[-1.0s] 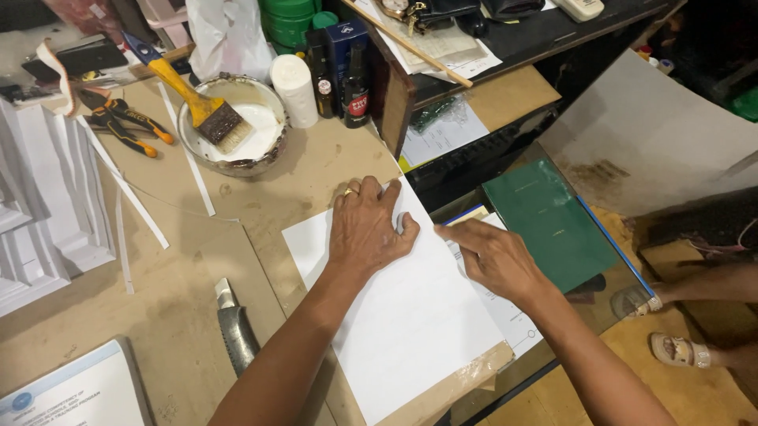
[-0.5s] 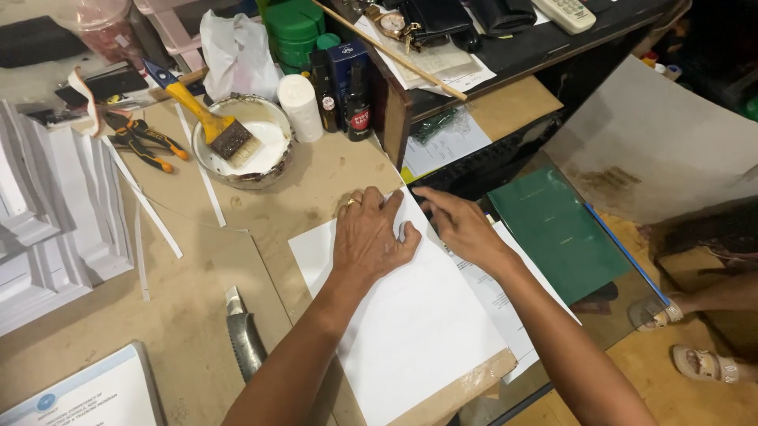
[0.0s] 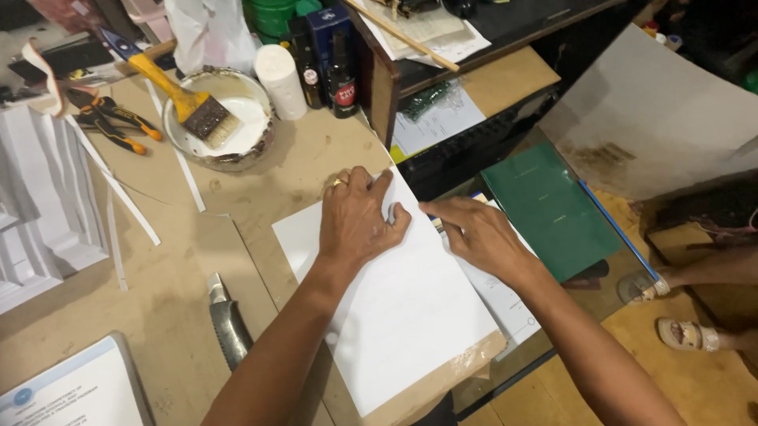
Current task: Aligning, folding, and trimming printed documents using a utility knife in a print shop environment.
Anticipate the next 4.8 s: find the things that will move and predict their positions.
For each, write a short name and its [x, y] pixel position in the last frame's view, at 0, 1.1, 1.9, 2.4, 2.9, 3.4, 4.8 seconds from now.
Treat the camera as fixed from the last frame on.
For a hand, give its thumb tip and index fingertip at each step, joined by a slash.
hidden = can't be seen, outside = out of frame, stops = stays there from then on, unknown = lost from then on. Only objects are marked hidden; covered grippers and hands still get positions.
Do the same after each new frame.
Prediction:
white paper sheet printed on one side: [383, 284] [380, 283] [383, 278] [376, 278] [384, 284] [378, 283] outside
left hand: [397, 208]/[389, 174] [396, 208]/[389, 176] [394, 206]/[390, 177] [394, 214]/[381, 178] [398, 401]/[433, 325] [429, 364]/[444, 313] outside
right hand: [449, 220]/[421, 209] [460, 242]/[435, 223] [502, 308]/[471, 292] [538, 331]/[507, 317] [568, 356]/[534, 348] [590, 417]/[593, 387] outside

